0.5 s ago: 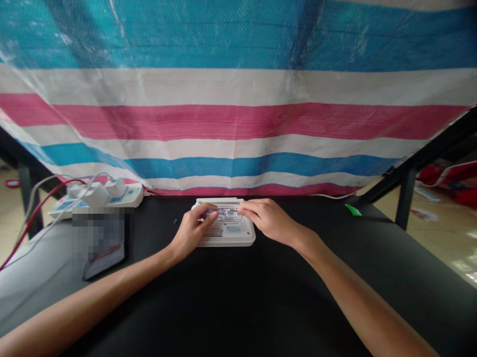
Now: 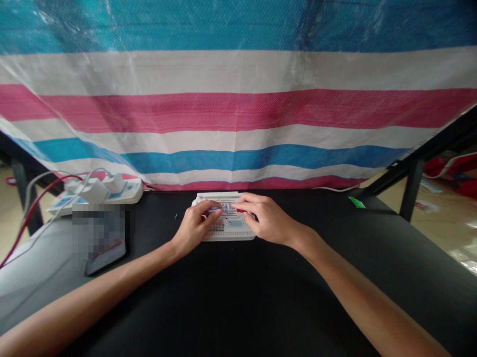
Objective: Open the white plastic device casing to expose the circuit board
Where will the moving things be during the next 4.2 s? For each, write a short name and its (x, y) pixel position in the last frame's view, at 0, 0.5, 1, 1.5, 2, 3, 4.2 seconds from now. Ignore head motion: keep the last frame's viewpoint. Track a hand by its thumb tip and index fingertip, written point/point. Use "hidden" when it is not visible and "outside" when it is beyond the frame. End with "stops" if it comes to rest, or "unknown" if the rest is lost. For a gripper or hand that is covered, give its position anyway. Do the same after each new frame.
screwdriver with clear and red handle: (236, 209) (229, 213) (227, 214) (225, 216) (225, 215) (229, 206) (265, 211)
left hand: (222, 210)/(223, 212) (222, 211)/(222, 214) (223, 213)/(223, 219) (221, 215)/(223, 217) (221, 213)/(222, 216) (215, 201)/(218, 200) (229, 246)/(233, 207)
right hand: (241, 212)/(228, 215) (232, 212)/(229, 215) (231, 215)/(230, 218) (227, 216)/(236, 228) (227, 214)/(233, 224) (227, 207)/(225, 205) (258, 209)/(261, 219)

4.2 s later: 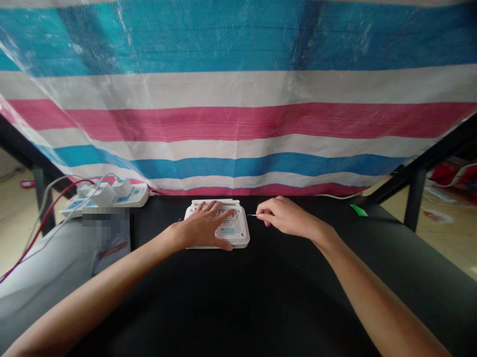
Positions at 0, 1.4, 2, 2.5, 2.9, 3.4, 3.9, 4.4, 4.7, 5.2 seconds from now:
screwdriver with clear and red handle: (265, 215) (261, 231) (260, 230) (261, 231) (257, 237) (252, 241) stops
white plastic casing cover: (218, 224) (218, 224) (218, 224) (218, 221) (219, 227) (220, 227) (221, 207) stops
left hand: (230, 250)/(235, 211) (224, 249)/(233, 211) (224, 249)/(233, 209) (226, 246)/(233, 208) (226, 254)/(237, 215) (230, 256)/(239, 214) (212, 218)/(219, 205) (213, 199)/(220, 188) (208, 197)/(222, 187) (214, 204)/(225, 190)
right hand: (259, 214)/(261, 224) (262, 231)/(260, 241) (255, 232)/(258, 242) (255, 230)/(257, 241) (254, 217)/(247, 214) (253, 224)/(244, 210) (247, 211)/(245, 215) (251, 202)/(246, 189) (237, 196)/(230, 196) (234, 198)/(230, 195)

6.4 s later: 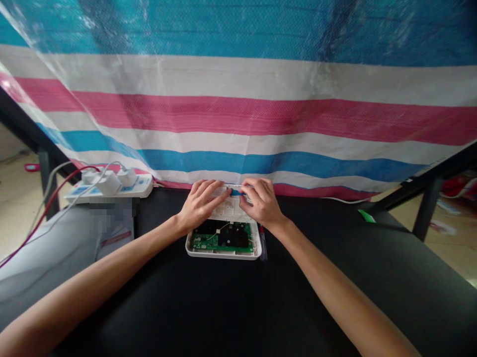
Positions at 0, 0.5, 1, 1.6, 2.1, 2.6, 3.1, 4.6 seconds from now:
white plastic casing cover: (227, 202) (227, 202) (227, 203) (226, 204) (226, 203) (226, 202) (228, 197) (227, 187)
small blue antenna with white wire: (236, 192) (236, 192) (236, 193) (236, 193) (236, 193) (241, 196) (229, 247) (229, 247)
left hand: (217, 198)/(230, 191) (216, 198)/(231, 192) (217, 199)/(231, 191) (216, 199)/(231, 192) (216, 199)/(232, 193) (214, 198)/(230, 192) (211, 195)/(227, 189) (234, 231)/(235, 214)
right hand: (244, 195)/(239, 193) (241, 194)/(237, 193) (241, 196)/(234, 193) (242, 196)/(236, 198) (243, 196)/(238, 198) (248, 199)/(242, 199) (251, 196)/(256, 183) (247, 182)/(249, 189)

